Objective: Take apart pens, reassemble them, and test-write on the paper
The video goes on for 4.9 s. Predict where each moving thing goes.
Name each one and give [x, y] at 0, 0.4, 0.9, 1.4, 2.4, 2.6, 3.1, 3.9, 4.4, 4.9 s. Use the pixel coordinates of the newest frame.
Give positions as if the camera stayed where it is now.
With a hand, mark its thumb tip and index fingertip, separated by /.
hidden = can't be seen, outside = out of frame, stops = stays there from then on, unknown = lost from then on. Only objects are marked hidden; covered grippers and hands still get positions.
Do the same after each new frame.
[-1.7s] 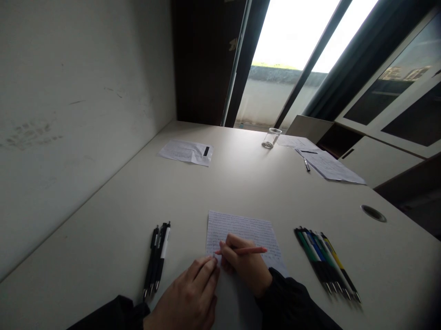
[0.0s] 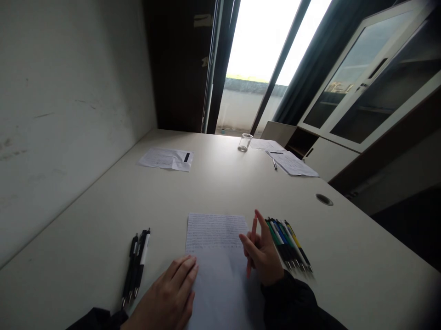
pink pen: [252, 243] [275, 241] [302, 232] [296, 231] [309, 252] stops
white pen with black clip: [143, 256] [143, 256] [143, 256] [143, 256] [144, 251] [147, 251] [162, 262] [235, 281] [240, 276] [243, 273]
left hand: [187, 288]/[205, 268] [187, 288]/[205, 269] [188, 288]/[205, 269] [189, 289]/[206, 270] [150, 256]/[145, 254] [149, 257]/[142, 259] [163, 275]/[161, 275] [239, 302]/[240, 304] [222, 286]/[225, 302] [224, 291]/[225, 308]
right hand: [244, 234]/[257, 211] [266, 227]/[269, 210] [297, 232]/[298, 229] [297, 234]/[295, 230] [293, 237]/[295, 245] [293, 239]/[292, 246] [274, 260]/[276, 271] [245, 286]/[247, 251] [249, 267]/[244, 243] [252, 263]/[250, 240]

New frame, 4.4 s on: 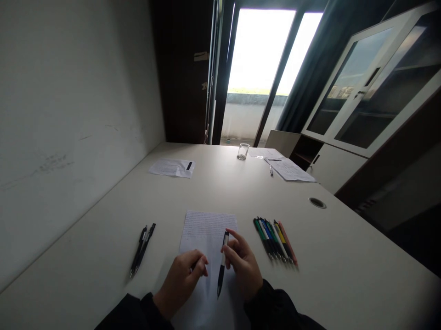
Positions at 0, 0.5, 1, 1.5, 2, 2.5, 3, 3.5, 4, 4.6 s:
white pen with black clip: [223, 257] [226, 254] [227, 253] [227, 253] [222, 256] [218, 269] [194, 263] [194, 263] [199, 272] [201, 277]
left hand: [205, 258]/[208, 271] [207, 262]/[207, 276] [206, 263]/[207, 276] [206, 264]/[207, 276] [208, 274]/[218, 264] [212, 282]/[224, 283] [200, 268]/[211, 265] [202, 267]/[213, 258] [201, 273]/[211, 266] [198, 282]/[210, 279]
right hand: [226, 245]/[227, 230] [229, 243]/[231, 229] [231, 243]/[234, 230] [231, 243]/[235, 228] [227, 245]/[228, 231] [221, 254]/[220, 237] [223, 257]/[219, 274] [214, 270]/[215, 286] [213, 273]/[214, 282] [211, 278]/[210, 282]

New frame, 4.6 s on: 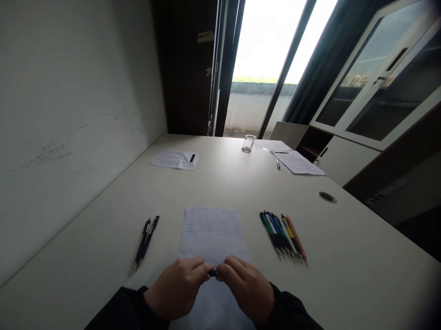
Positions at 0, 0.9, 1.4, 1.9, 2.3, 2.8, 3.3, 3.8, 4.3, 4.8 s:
white pen with black clip: [207, 272] [207, 268] [208, 270] [207, 268] [208, 266] [205, 263] hidden hidden hidden hidden
metal pen tip cone: hidden hidden hidden hidden [218, 266] [223, 261] [221, 256] [203, 254] [196, 250] [195, 253]
thin ink refill: hidden hidden hidden hidden hidden [218, 260] [199, 238] [190, 229] [189, 228] [194, 234]
left hand: [204, 277]/[216, 274] [203, 273]/[211, 276] [204, 274]/[212, 276] [204, 272]/[212, 274] [204, 271]/[213, 270] [200, 266]/[217, 259] [180, 248]/[197, 240] [173, 244]/[188, 231] [172, 243]/[187, 228] [179, 246]/[191, 235]
right hand: [218, 273]/[216, 277] [216, 275]/[215, 267] [217, 272]/[215, 268] [219, 268]/[216, 270] [220, 267]/[218, 266] [223, 262]/[221, 259] [224, 257]/[220, 255] [207, 254]/[203, 257] [197, 252]/[195, 252] [202, 234]/[202, 234]

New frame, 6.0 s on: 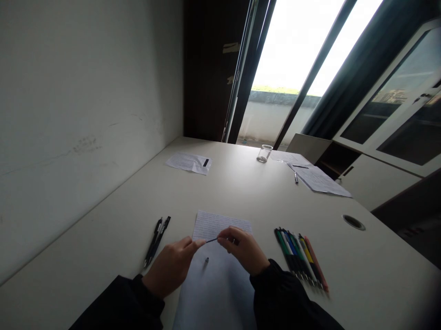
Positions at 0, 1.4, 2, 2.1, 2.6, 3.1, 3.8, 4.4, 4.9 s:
white pen with black clip: hidden hidden hidden hidden hidden [196, 241] [197, 246] [211, 273] [214, 260]
small pen spring: [218, 239] [213, 263] stops
thin ink refill: [211, 240] [207, 234] [212, 242] [213, 243] [231, 235] [227, 268] [222, 274] stops
black rubber pen grip: hidden hidden hidden hidden hidden [199, 240] [201, 246] [218, 275] [227, 265]
left hand: [193, 251]/[207, 241] [190, 247]/[202, 238] [195, 251]/[207, 244] [195, 251]/[208, 245] [192, 249]/[205, 242] [195, 247]/[204, 238] [199, 252]/[202, 250] [210, 277]/[219, 275] [207, 262]/[213, 256]
right hand: [219, 239]/[219, 240] [218, 263]/[219, 269] [221, 241]/[220, 243] [221, 242]/[219, 241] [245, 233]/[243, 233] [235, 286]/[235, 291] [230, 281]/[226, 283] [226, 278]/[222, 276] [232, 268]/[228, 266]

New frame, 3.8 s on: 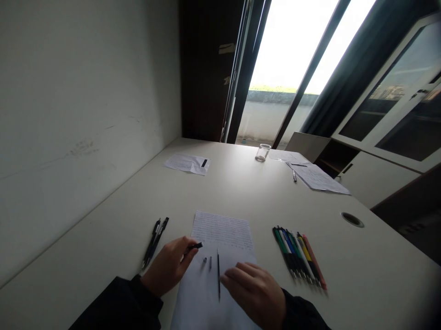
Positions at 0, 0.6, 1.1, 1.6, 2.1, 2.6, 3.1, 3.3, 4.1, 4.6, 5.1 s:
white pen with black clip: [194, 246] [208, 273] [211, 259] [211, 258] [211, 261] [211, 265] [210, 261] [210, 259] [198, 240] stops
black rubber pen grip: [198, 246] [215, 274] [224, 264] [224, 264] [224, 266] [222, 269] [222, 267] [223, 265] [213, 246] stops
left hand: [196, 252]/[199, 250] [207, 277]/[215, 275] [203, 262]/[209, 256] [202, 259]/[206, 255] [204, 265]/[210, 258] [203, 266]/[210, 259] [204, 264]/[209, 255] [203, 263]/[208, 254] [189, 238]/[189, 235] stops
right hand: [226, 280]/[223, 282] [222, 277]/[218, 275] [230, 267]/[225, 265] [231, 265]/[225, 262] [230, 267]/[224, 264] [225, 269]/[221, 267] [226, 269]/[220, 265] [227, 267]/[221, 264] [233, 272]/[230, 270] [236, 268]/[233, 272] [234, 265]/[228, 264]

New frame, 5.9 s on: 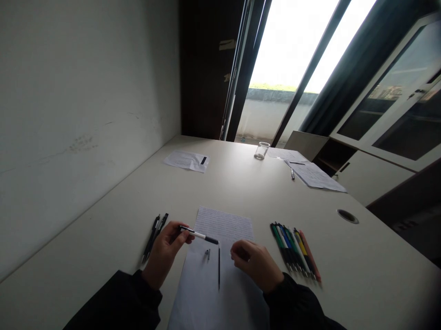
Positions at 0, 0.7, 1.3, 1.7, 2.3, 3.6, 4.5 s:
white pen with black clip: [198, 234] [198, 235] [207, 243] [209, 243] [201, 234] [202, 236] [253, 246]
black rubber pen grip: [212, 240] [211, 241] [221, 248] [226, 248] [245, 252] [238, 259] [238, 259]
left hand: [188, 231]/[188, 229] [188, 231]/[188, 229] [196, 243]/[198, 239] [197, 242]/[199, 240] [188, 232]/[189, 229] [191, 233]/[193, 232] [191, 233]/[192, 236]
right hand: [236, 255]/[233, 256] [233, 262]/[229, 256] [230, 253]/[228, 251] [233, 254]/[233, 250] [253, 255]/[250, 253] [240, 251]/[236, 246] [272, 261]/[270, 254]

